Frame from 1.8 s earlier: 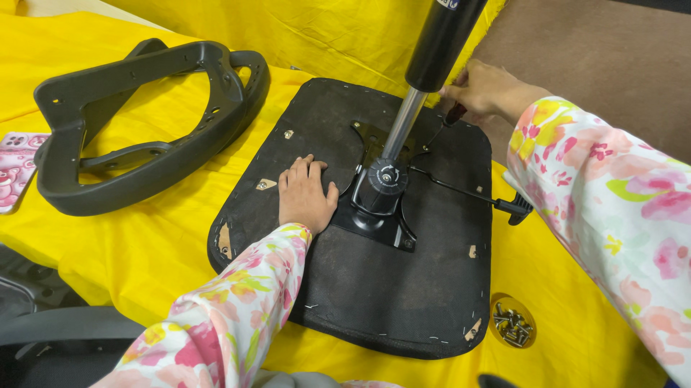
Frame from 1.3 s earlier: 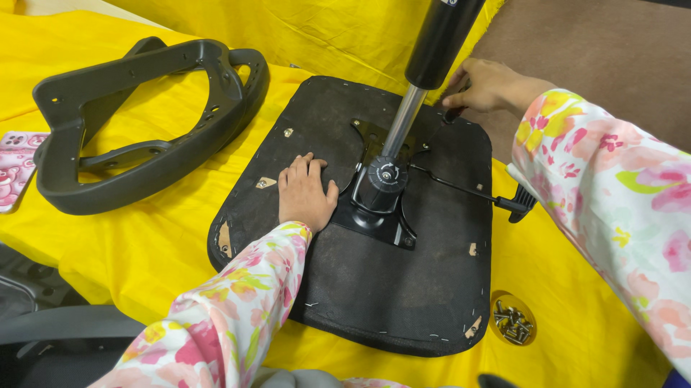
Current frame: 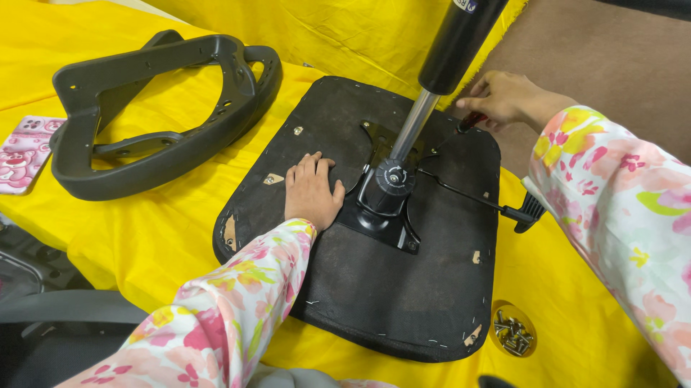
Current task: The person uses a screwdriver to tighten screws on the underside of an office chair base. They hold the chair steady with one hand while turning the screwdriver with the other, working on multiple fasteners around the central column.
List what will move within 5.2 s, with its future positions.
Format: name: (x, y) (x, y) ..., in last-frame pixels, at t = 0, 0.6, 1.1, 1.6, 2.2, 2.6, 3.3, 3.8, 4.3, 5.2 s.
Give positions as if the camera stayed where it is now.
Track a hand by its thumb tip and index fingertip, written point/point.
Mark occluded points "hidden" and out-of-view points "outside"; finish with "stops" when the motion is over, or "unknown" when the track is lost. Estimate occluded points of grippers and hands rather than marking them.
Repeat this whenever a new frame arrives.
screwdriver with black and red handle: (464, 126) (463, 124) (465, 121) (464, 122) (465, 123) (471, 136) (486, 139) (448, 132) (443, 125) (429, 137)
right hand: (465, 105)/(477, 100) (465, 103)/(482, 92) (470, 113)/(470, 85) (473, 114)/(471, 93) (470, 109)/(473, 101) (489, 143)/(477, 121) (467, 146)/(480, 165) (440, 146)/(448, 148) (436, 141)/(452, 144) (429, 149)/(439, 142)

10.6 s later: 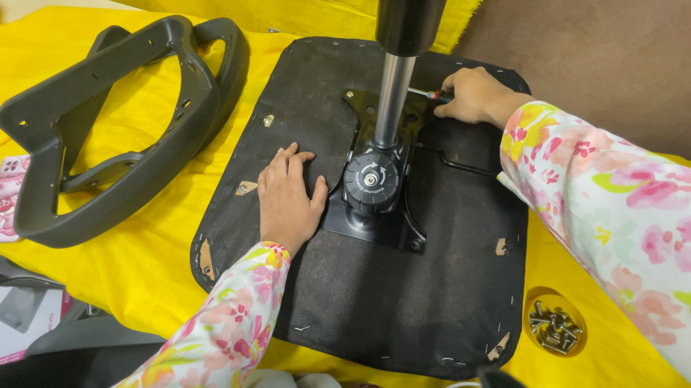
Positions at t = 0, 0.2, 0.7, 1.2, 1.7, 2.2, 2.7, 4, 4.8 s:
right hand: (438, 113)/(448, 90) (437, 114)/(452, 91) (434, 111)/(456, 109) (433, 115)/(449, 98) (438, 116)/(463, 114) (437, 116)/(452, 100) (428, 114)/(460, 106) (435, 114)/(433, 109) (440, 113)/(452, 111)

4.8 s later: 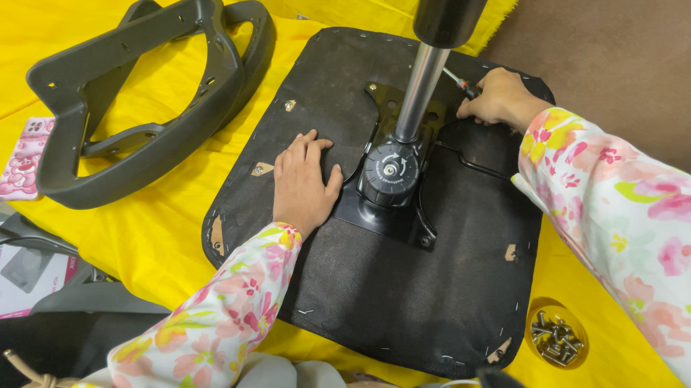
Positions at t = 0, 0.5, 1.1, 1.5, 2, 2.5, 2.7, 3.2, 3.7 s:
screwdriver with black and red handle: (466, 88) (468, 91) (463, 83) (464, 84) (485, 102) (570, 121) (578, 170) (571, 267) (629, 322)
left hand: (338, 169)/(327, 142) (337, 170)/(326, 143) (338, 169)/(327, 143) (338, 170)/(327, 143) (336, 168)/(325, 143) (337, 170)/(326, 148) (337, 171)/(327, 150) (338, 167)/(333, 151) (355, 160)/(341, 143)
right hand: (461, 113)/(473, 112) (457, 111)/(465, 112) (461, 112)/(460, 102) (464, 110)/(465, 105) (471, 126)/(469, 120) (541, 129)/(538, 123) (539, 179)/(540, 173) (530, 271)/(531, 264) (588, 319)/(591, 314)

